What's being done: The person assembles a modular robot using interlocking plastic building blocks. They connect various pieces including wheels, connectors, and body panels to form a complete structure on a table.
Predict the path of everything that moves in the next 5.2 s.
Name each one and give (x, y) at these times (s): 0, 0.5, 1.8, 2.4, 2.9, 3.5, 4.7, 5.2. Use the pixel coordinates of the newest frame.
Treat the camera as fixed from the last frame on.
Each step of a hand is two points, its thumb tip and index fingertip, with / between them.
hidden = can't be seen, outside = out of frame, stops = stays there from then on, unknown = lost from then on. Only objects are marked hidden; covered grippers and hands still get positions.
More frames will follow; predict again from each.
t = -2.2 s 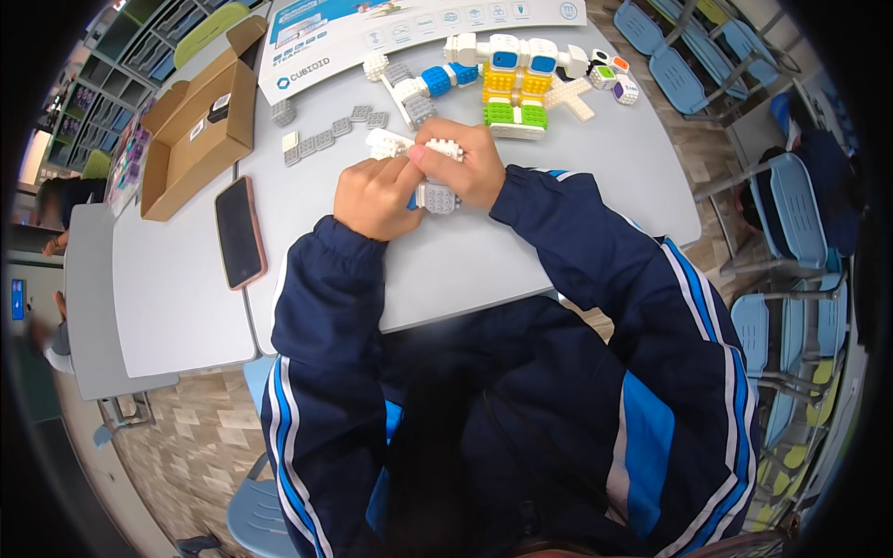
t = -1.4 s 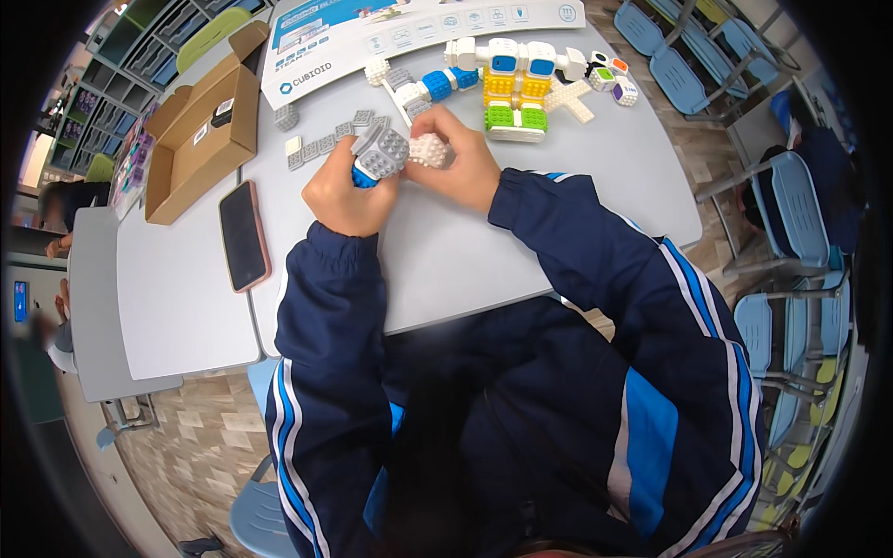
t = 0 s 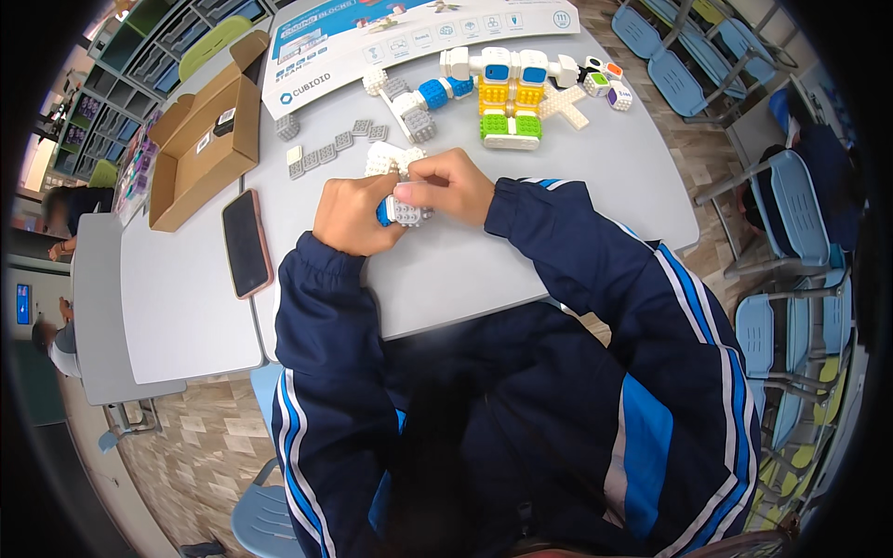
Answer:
grey studded cube: (407, 209) (421, 199) (408, 187) (395, 169) (421, 173) (436, 157) (427, 165) (441, 127)
blue studded cube: (384, 212) (396, 209) (384, 203) (376, 189) (398, 193) (387, 191) (402, 201) (376, 183)
left hand: (400, 216)/(395, 196) (419, 212)/(409, 191) (401, 192)/(393, 172) (399, 176)/(384, 161) (406, 190)/(397, 174) (405, 181)/(396, 177) (411, 170)/(418, 196) (393, 159)/(393, 177)
right hand: (400, 196)/(428, 201) (404, 171)/(398, 190) (415, 148)/(419, 128) (410, 151)/(409, 133) (400, 178)/(417, 170) (431, 137)/(419, 161) (423, 138)/(420, 175) (424, 123)/(427, 126)

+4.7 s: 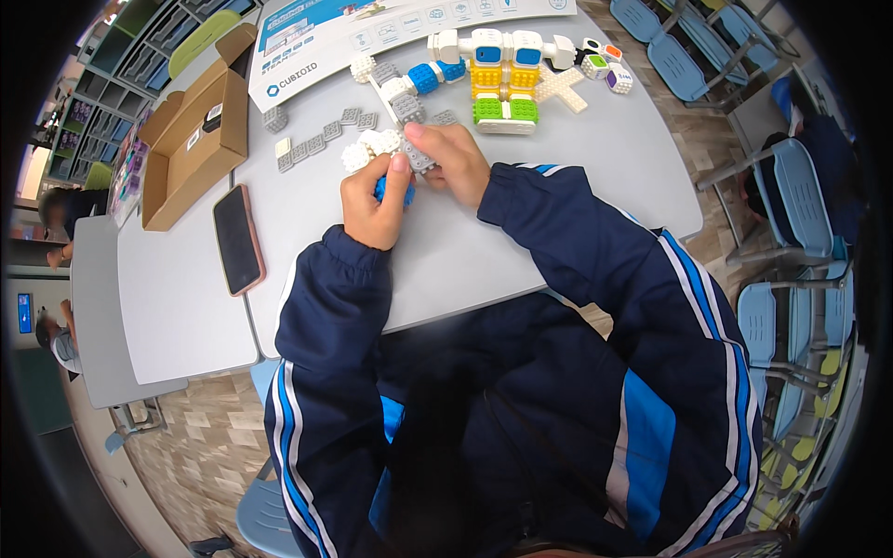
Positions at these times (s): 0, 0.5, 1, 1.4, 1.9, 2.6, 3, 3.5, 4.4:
grey studded cube: (417, 153) (431, 113) (412, 125) (415, 135) hidden hidden hidden hidden hidden
blue studded cube: (392, 191) (366, 173) (369, 174) (368, 175) (383, 187) (410, 175) (409, 186) (412, 185) (398, 141)
blue studded cube: hidden hidden hidden hidden hidden hidden (385, 193) (386, 193) (362, 180)
left hand: (400, 159)/(410, 185) (382, 148)/(384, 166) (392, 161)/(376, 169) (394, 158)/(371, 156) (355, 169)/(346, 110) (367, 157)/(387, 170) (364, 156)/(394, 175) (364, 158)/(397, 175) (323, 153)/(373, 156)
right hand: (412, 125)/(410, 163) (413, 109)/(417, 112) (411, 146)/(400, 112) (411, 156)/(400, 122) (379, 213)/(363, 173) (388, 178)/(395, 166) (395, 165)/(401, 167) (400, 163)/(404, 170) (391, 161)/(392, 126)

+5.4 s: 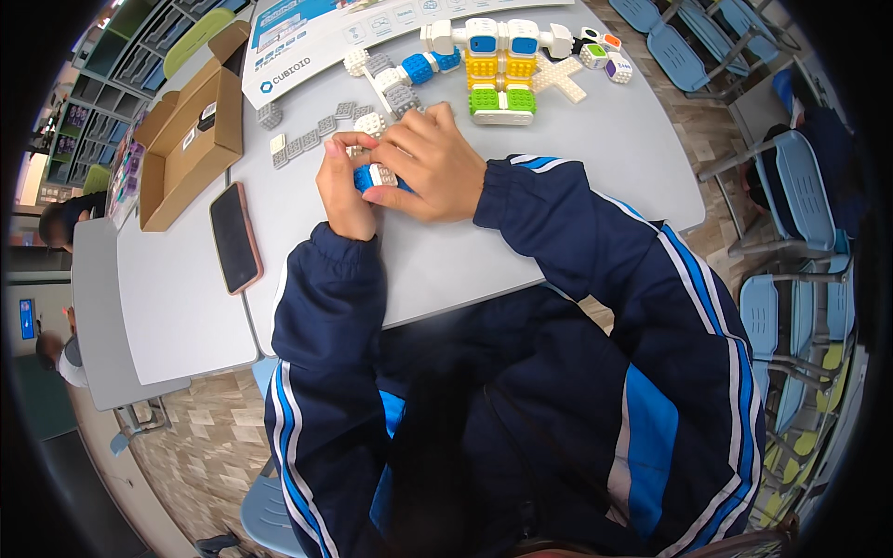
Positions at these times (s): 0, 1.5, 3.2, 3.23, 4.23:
blue, white and grey block assembly: (406, 73) (406, 73) (379, 90) (380, 90) (339, 92)
blue studded cube: (366, 179) (369, 151) hidden hidden (366, 203)
long white plate: (377, 88) (377, 88) (353, 108) (354, 108) (356, 142)
left hand: (323, 139)/(370, 142) (388, 143)/(370, 128) (367, 144)/(364, 141) (367, 144)/(364, 141) (298, 158)/(329, 113)
right hand: (371, 198)/(377, 160) (396, 153)/(385, 133) (387, 131)/(378, 116) (387, 132)/(378, 118) (409, 114)/(383, 117)

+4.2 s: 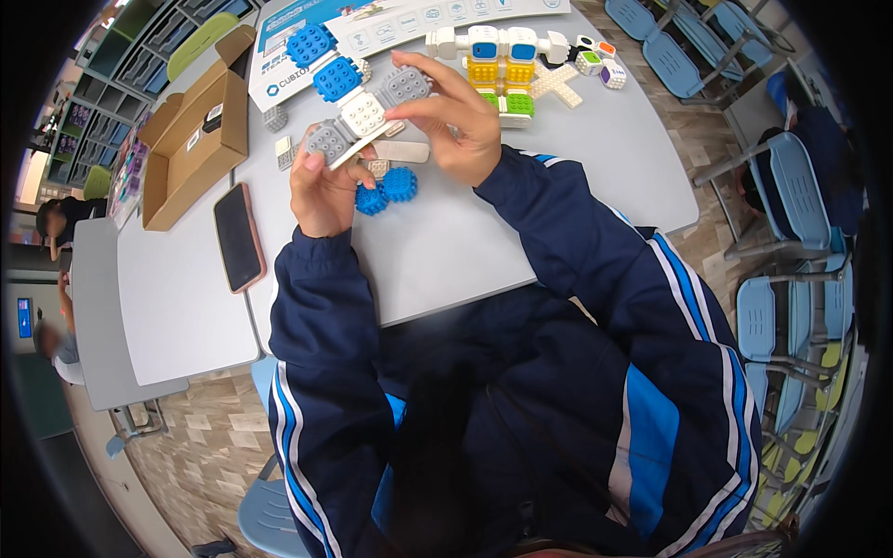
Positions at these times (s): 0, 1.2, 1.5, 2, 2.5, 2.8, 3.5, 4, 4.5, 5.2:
blue, white and grey block assembly: (347, 93) (358, 179) (359, 182) (361, 180) (364, 178) (365, 177) (313, 163) (314, 161) (375, 162) (375, 169)
long white plate: (363, 142) (394, 129) (395, 126) (401, 125) (404, 132) (405, 133) (419, 111) (434, 176) stops
grey studded cube: (403, 89) (367, 126) (368, 130) (372, 128) (374, 125) (377, 124) (316, 111) (333, 110) (409, 146) (414, 152)
left hand: (306, 157)/(336, 115) (395, 162)/(337, 141) (393, 167)/(336, 142) (396, 168)/(339, 139) (400, 165)/(347, 134) (402, 163)/(348, 133) (323, 148)/(303, 134) (322, 149)/(316, 124) (417, 178)/(388, 133) (420, 196)/(390, 154)
right hand: (414, 117)/(389, 118) (396, 122)/(392, 131) (398, 122)/(391, 132) (401, 123)/(396, 132) (403, 119)/(397, 129) (404, 116)/(399, 130) (427, 78)/(410, 99) (399, 107)/(399, 98) (394, 107)/(407, 126) (394, 108)/(418, 140)

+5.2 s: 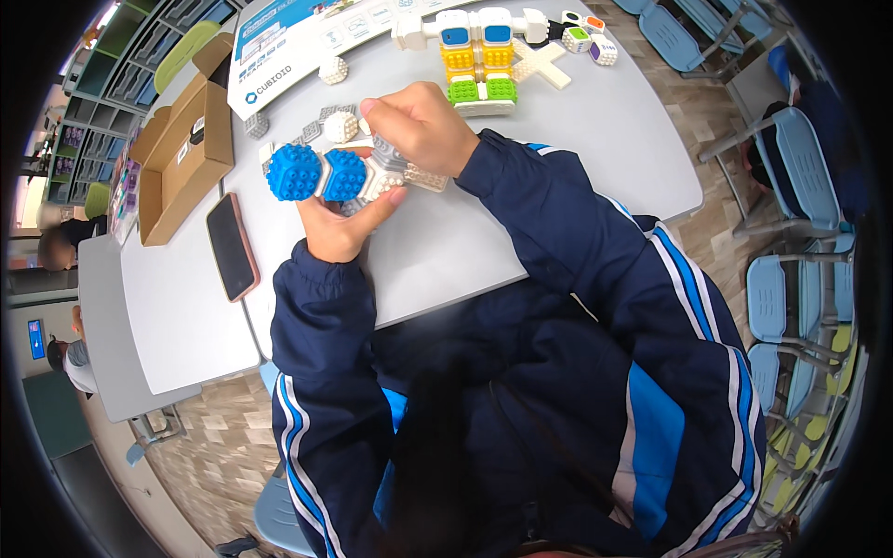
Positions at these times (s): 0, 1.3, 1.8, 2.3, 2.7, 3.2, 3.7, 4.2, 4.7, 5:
blue, white and grey block assembly: (352, 173) (349, 176) (335, 166) (357, 193) (358, 189) (364, 196) (366, 207) (363, 162) (334, 163) (334, 160)
grey studded cube: (391, 151) (394, 141) (399, 122) (385, 160) (389, 157) (387, 158) (391, 137) (386, 118) (390, 126) (385, 131)
left hand: (401, 196)/(367, 155) (393, 196)/(370, 156) (385, 182)/(363, 137) (400, 179)/(371, 146) (401, 181)/(376, 150) (397, 180)/(373, 152) (397, 172)/(369, 151) (345, 174)/(345, 134) (327, 165)/(309, 122) (311, 175)/(291, 124)
right hand: (365, 108)/(394, 137) (365, 98)/(378, 136) (386, 77)/(389, 110) (375, 113)/(382, 135) (373, 111)/(380, 136) (372, 115)/(380, 135) (386, 90)/(385, 117) (363, 121)/(374, 109) (362, 132)/(359, 111) (345, 181)/(333, 132)

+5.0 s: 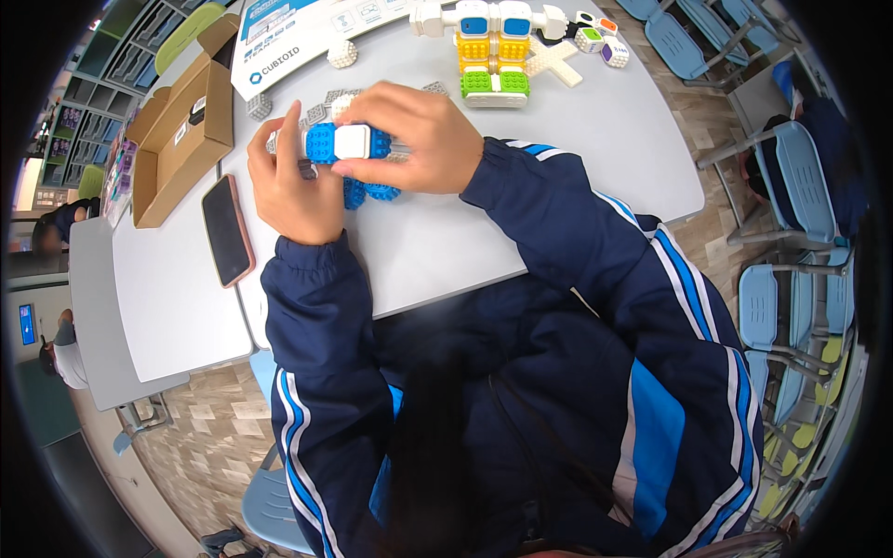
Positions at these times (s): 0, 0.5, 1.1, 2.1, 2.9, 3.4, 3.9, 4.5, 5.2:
blue, white and grey block assembly: (340, 144) (324, 95) (304, 167) (287, 162) (306, 152) (329, 148) (330, 145) (338, 145) (342, 146)
small white connector tile: hidden hidden (358, 136) (362, 152) (371, 97) (379, 64) stops
left hand: (314, 159)/(297, 105) (315, 140)/(217, 139) (310, 149)/(245, 128) (283, 149)/(266, 115) (304, 142)/(289, 110) (354, 142)/(299, 103) (350, 140)/(292, 108) (362, 142)/(326, 108) (365, 145)/(325, 104)
right hand: (351, 165)/(342, 113) (366, 89)/(366, 79) (348, 167)/(356, 175) (356, 136)/(357, 153) (400, 121)/(358, 106) (412, 107)/(381, 90) (353, 130)/(346, 98) (364, 140)/(347, 105) (371, 135)/(350, 103)

